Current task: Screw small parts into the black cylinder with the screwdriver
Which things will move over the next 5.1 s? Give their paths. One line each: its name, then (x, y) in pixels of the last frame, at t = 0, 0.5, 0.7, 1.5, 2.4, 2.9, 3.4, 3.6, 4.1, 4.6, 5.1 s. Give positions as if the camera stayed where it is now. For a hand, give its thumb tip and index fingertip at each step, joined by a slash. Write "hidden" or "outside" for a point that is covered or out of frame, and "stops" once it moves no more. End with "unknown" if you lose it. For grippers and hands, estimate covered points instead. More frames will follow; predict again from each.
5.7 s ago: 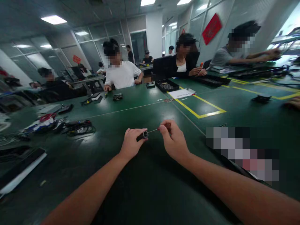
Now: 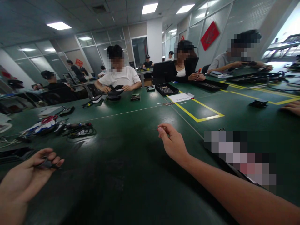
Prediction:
black cylinder: (47, 164) (126, 136) (141, 137) (142, 139) (142, 139) (141, 138) (141, 139) stops
small round metal insert: hidden (126, 135) (143, 136) (144, 137) (145, 138) (143, 137) (144, 138) (144, 138) stops
left hand: (50, 158)/(51, 153) (130, 141)/(131, 130) (144, 140)/(145, 134) (145, 141)/(147, 133) (145, 142)/(148, 134) (144, 141)/(146, 132) (145, 142)/(147, 133) stops
right hand: (160, 129)/(157, 128) (157, 131)/(156, 130) (158, 130)/(158, 133) (157, 132)/(156, 130) (158, 129)/(156, 135) (159, 133)/(154, 136) (158, 135)/(154, 131) (158, 131)/(154, 134) (159, 131)/(155, 133) (161, 127)/(161, 130) (167, 125)/(164, 128)

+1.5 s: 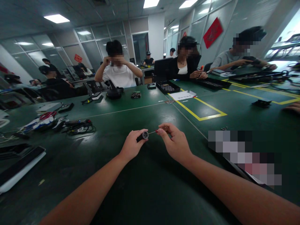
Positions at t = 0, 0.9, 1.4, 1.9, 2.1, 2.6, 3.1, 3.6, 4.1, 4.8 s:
black cylinder: (142, 136) (143, 136) (141, 136) (142, 137) (142, 137) (143, 137) (143, 138) (144, 138) (145, 139) (138, 130)
small red-handled screwdriver: (157, 131) (158, 133) (157, 134) (158, 134) (159, 135) (159, 134) (160, 130) (164, 130) (161, 131) (164, 127)
small round metal insert: (145, 135) (146, 135) (145, 134) (145, 135) (145, 136) (146, 136) (147, 137) (147, 136) (149, 137) (156, 141)
left hand: (146, 139)/(148, 131) (146, 140)/(149, 131) (145, 138)/(147, 130) (145, 140)/(148, 131) (146, 139)/(148, 131) (146, 140)/(148, 131) (148, 140)/(150, 132) (147, 140)/(149, 132) (149, 142)/(150, 133) (143, 131)/(142, 124)
right hand: (159, 129)/(158, 128) (160, 127)/(157, 133) (160, 131)/(155, 134) (160, 133)/(156, 129) (160, 129)/(156, 132) (161, 129)/(157, 131) (163, 125)/(162, 127) (169, 122)/(166, 126) (164, 126)/(162, 129) (168, 123)/(166, 125)

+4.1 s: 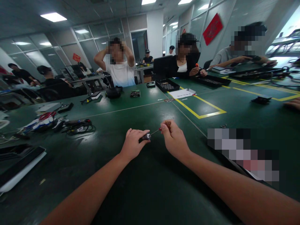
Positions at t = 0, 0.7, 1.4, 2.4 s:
black cylinder: (145, 137) (137, 129) (151, 138) (100, 134)
small round metal insert: (148, 136) (155, 139) (155, 139) hidden
left hand: (148, 140)/(150, 131) (143, 130)/(141, 123) (155, 142)/(155, 136) (104, 128)/(109, 125)
right hand: (163, 124)/(161, 127) (167, 122)/(165, 123) (168, 121)/(165, 123) (166, 122)/(163, 124)

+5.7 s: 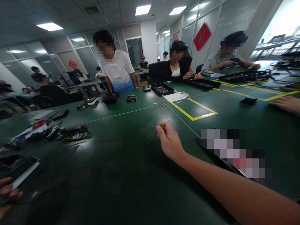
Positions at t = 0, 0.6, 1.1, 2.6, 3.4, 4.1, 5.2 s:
black cylinder: hidden hidden (59, 163) (137, 140) stops
small red-handled screwdriver: (156, 131) (155, 132) (154, 133) (150, 135) (151, 138) stops
right hand: (158, 127)/(156, 130) (158, 127)/(156, 130) (154, 128)/(153, 132) (152, 132)/(151, 132) (152, 134)/(149, 134) (154, 132)/(150, 130) (155, 131)/(151, 132)

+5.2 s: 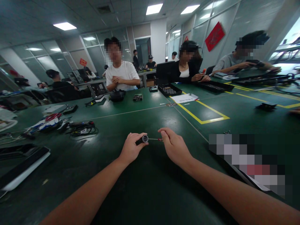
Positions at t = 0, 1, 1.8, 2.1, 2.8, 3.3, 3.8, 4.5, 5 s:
small red-handled screwdriver: (159, 139) (158, 138) (161, 134) (164, 132) (159, 134) (161, 133) (159, 136) (158, 136) (161, 133)
small round metal insert: (145, 139) (145, 138) (147, 139) (145, 138) (146, 139) (147, 139) (147, 139) (147, 140) (151, 140)
right hand: (162, 132)/(158, 133) (160, 136)/(158, 133) (166, 127)/(163, 131) (169, 126)/(166, 130) (161, 132)/(159, 133) stops

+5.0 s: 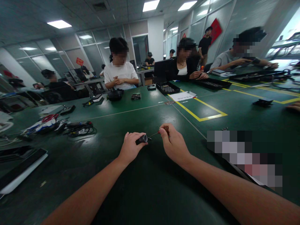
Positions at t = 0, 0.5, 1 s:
black cylinder: (142, 139) (137, 133) (142, 131)
left hand: (146, 142)/(146, 135) (141, 134)/(139, 125) (147, 133)/(146, 130)

